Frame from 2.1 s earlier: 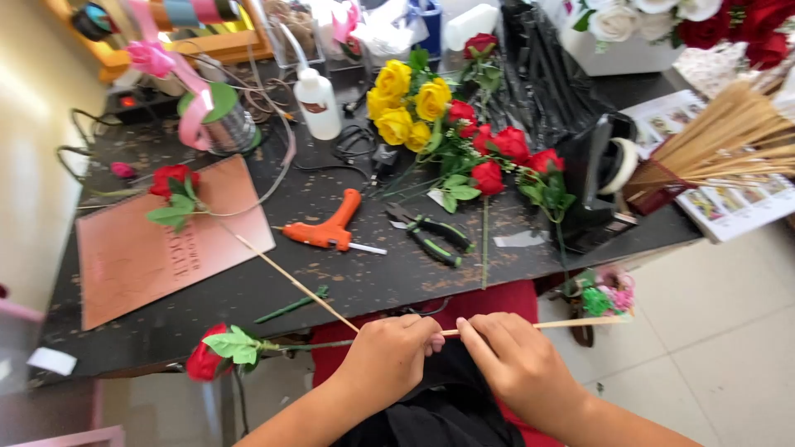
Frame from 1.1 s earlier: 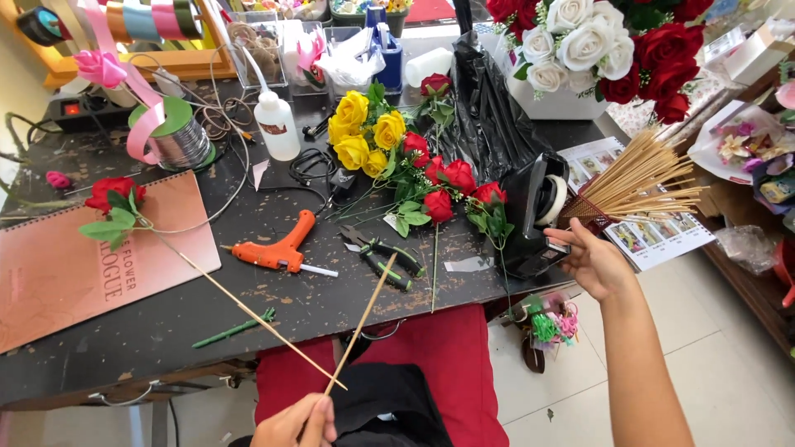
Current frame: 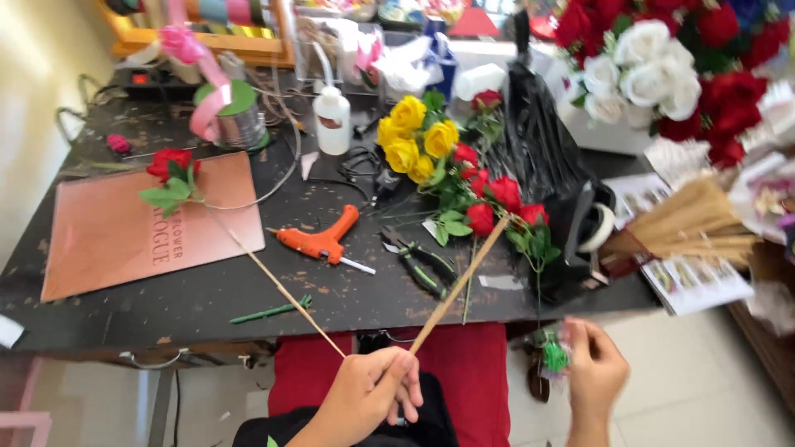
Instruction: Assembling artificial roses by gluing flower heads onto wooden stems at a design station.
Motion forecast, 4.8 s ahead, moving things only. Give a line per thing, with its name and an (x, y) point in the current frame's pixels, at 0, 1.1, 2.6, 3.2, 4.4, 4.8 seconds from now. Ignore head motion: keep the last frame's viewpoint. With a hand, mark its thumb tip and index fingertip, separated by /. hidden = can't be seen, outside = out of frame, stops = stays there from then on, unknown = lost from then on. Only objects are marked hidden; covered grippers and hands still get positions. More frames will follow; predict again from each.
red rose on wooden stem: (420, 340) (450, 357) (300, 394) (339, 264) (326, 261) (291, 282)
left hand: (409, 354)/(415, 387) (437, 374)/(434, 411) (414, 388)/(387, 394) (426, 353)/(422, 341) (402, 352)/(406, 344) (385, 345)/(389, 348)
right hand: (576, 326)/(568, 321) (444, 365)/(455, 381) (432, 409)/(418, 384) (428, 354)/(424, 344) (418, 358)/(409, 349) (399, 360)/(395, 341)

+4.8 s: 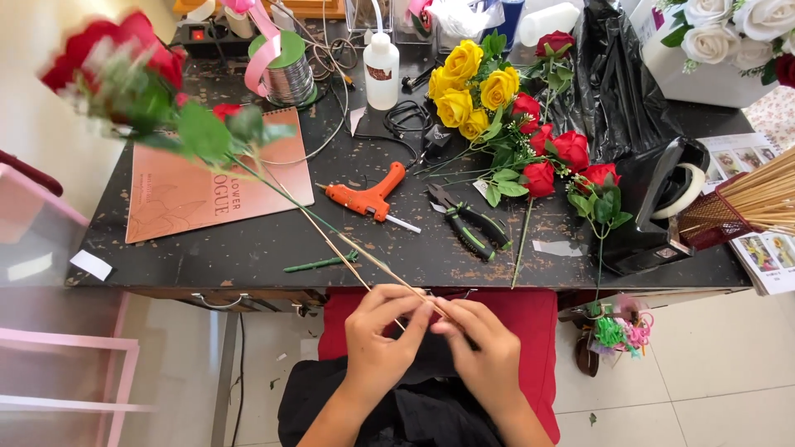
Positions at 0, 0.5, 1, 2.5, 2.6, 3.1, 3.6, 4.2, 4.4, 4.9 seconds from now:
red rose on wooden stem: (338, 235) (367, 236) (336, 258) (327, 274) (318, 277) (309, 285) (308, 359) (283, 343) (296, 296) (363, 228)
strip of clear tape: hidden hidden hidden (679, 238) (662, 257) hidden hidden hidden hidden hidden
left hand: (429, 303)/(432, 306) (444, 320)/(445, 331) (443, 324)/(446, 338) (456, 341)/(452, 342) (457, 334)/(452, 337) (453, 311)/(452, 315) (461, 328)/(462, 327) (444, 325)/(437, 335) (436, 322)/(429, 334) (466, 354)/(451, 304)
right hand: (441, 320)/(439, 301) (450, 329)/(454, 353) (446, 330)/(439, 353) (685, 256)/(677, 255) (661, 263)/(652, 265) (502, 354)/(496, 360) (470, 337)/(467, 345) (464, 352)/(447, 352) (473, 353)/(478, 346) (460, 327)/(453, 320)

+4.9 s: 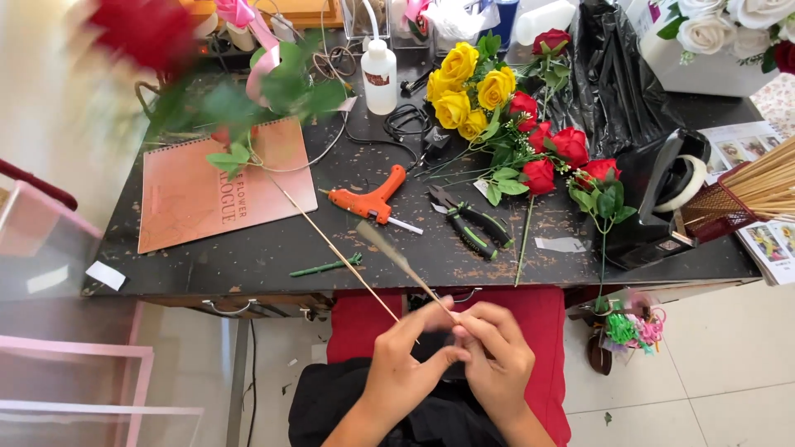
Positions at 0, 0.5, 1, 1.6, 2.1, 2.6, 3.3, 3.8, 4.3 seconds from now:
red rose on wooden stem: (363, 228) (350, 205) (351, 198) (280, 295) (249, 281) (239, 214) (263, 179) stops
red rose with green stem: (569, 147) (569, 147) (569, 147) (569, 147) (569, 147) (569, 147) (569, 147) (572, 143) (533, 66)
left hand: (468, 350)/(452, 301) (447, 331)/(449, 318) (455, 326)/(454, 333) (433, 332)/(441, 324) (411, 354)/(408, 364) (359, 324)/(369, 330) (341, 266)/(343, 295) (353, 305)/(358, 316) (365, 302)/(368, 310)
right hand: (462, 324)/(454, 317) (450, 342)/(444, 332) (456, 334)/(462, 333) (444, 339)/(433, 349) (404, 369)/(403, 370) (408, 339)/(400, 329) (473, 178)/(471, 163) (509, 155)/(499, 149) (544, 125)/(529, 131)

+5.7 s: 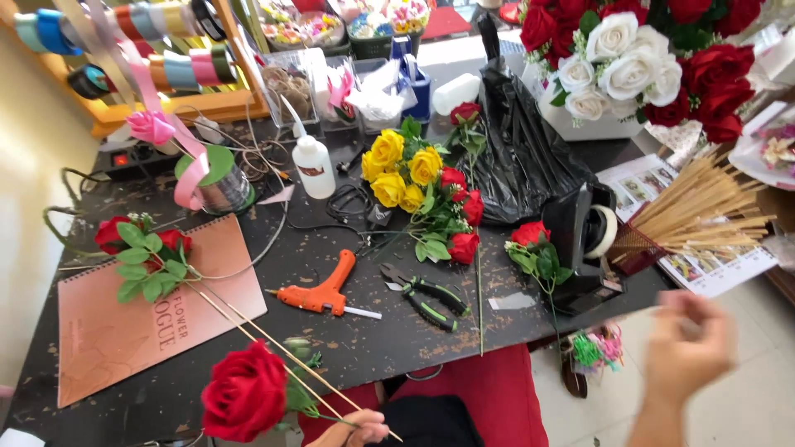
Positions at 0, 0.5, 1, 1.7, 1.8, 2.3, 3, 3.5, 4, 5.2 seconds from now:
red rose with green stem: (252, 392) (245, 377) (237, 357) (247, 364) (245, 401) (329, 392) (357, 423) (329, 413) outside outside
wooden skewer: hidden hidden hidden (401, 407) (413, 411) (516, 429) (534, 437) (552, 411) (558, 405) (563, 435)
strip of clear tape: hidden hidden hidden hidden hidden hidden (601, 282) (573, 321) hidden hidden
right hand: (673, 293)/(685, 296) (694, 241)/(696, 244) (677, 326)/(672, 332) (417, 421)/(404, 412) (422, 419)/(413, 414) (581, 372)/(568, 371) (607, 305)/(601, 307) (572, 330)/(570, 328) (499, 433)/(497, 437) (495, 441)/(490, 433)

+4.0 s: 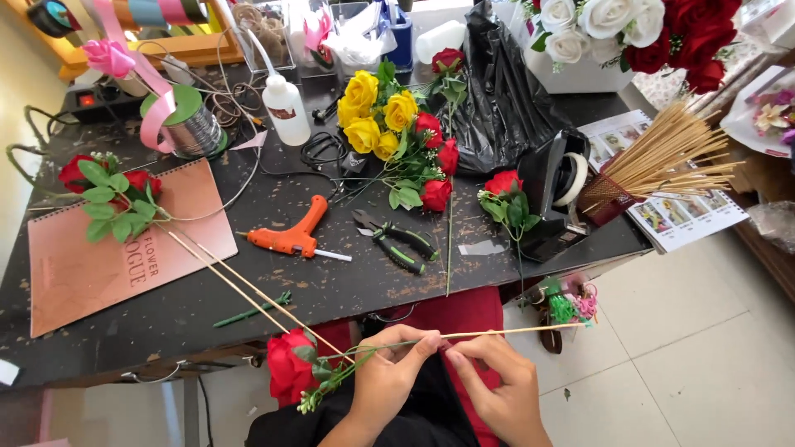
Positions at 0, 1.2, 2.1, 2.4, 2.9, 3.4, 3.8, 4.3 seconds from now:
red rose with green stem: (296, 366) (283, 377) (296, 349) (329, 259) (280, 285) (284, 281) (267, 283) (359, 275)
wooden skewer: (509, 330) (510, 356) (434, 354) (416, 346) (416, 357) (402, 353) (414, 362) (404, 371)
left hand: (437, 336)/(443, 337) (432, 350)/(433, 356) (412, 340)/(415, 343) (417, 344)/(412, 350) (409, 341)/(410, 324) (415, 350)/(414, 356) (412, 352)/(409, 355) (422, 369)/(413, 374)
right hand: (451, 354)/(449, 359) (445, 361)/(440, 353) (442, 359)/(435, 356) (421, 354)/(422, 351) (423, 355)/(414, 368) (417, 357)/(411, 368) (412, 370)/(412, 371) (413, 379)/(408, 383)

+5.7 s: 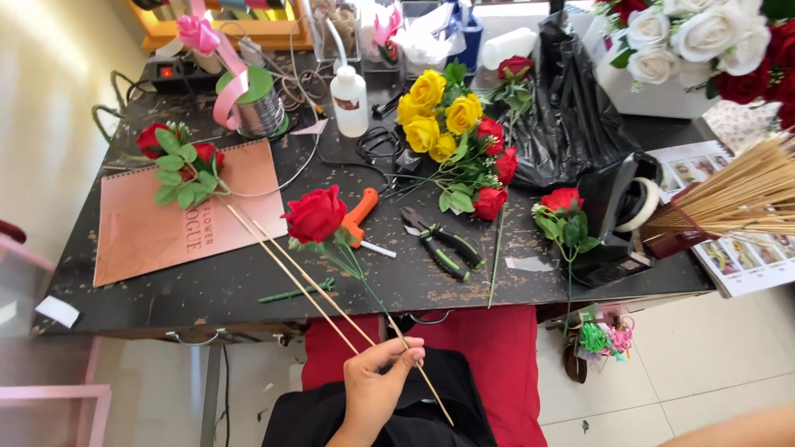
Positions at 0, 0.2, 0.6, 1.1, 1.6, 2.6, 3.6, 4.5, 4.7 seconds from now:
red rose with green stem: (318, 219) (291, 210) (224, 226) (218, 221) (234, 242) (271, 273) (266, 339) (258, 358) (259, 355)
wooden skewer: (424, 374) (419, 368) (402, 345) (406, 351) (414, 359) (454, 349) (486, 340) (488, 369) (489, 361)
short wooden skewer piece: hidden hidden (434, 364) (438, 373) (492, 276) (513, 247) stops
strip of clear tape: hidden hidden hidden hidden hidden (652, 227) (625, 254) (599, 292) (623, 302)
left hand: (419, 349)/(420, 342) (408, 337)/(409, 331) (396, 325)/(394, 322) (387, 340)/(390, 308) (389, 331)/(393, 327) (410, 325)/(405, 308) (424, 328)/(426, 335) (429, 352)/(422, 362) (431, 346)/(425, 356)

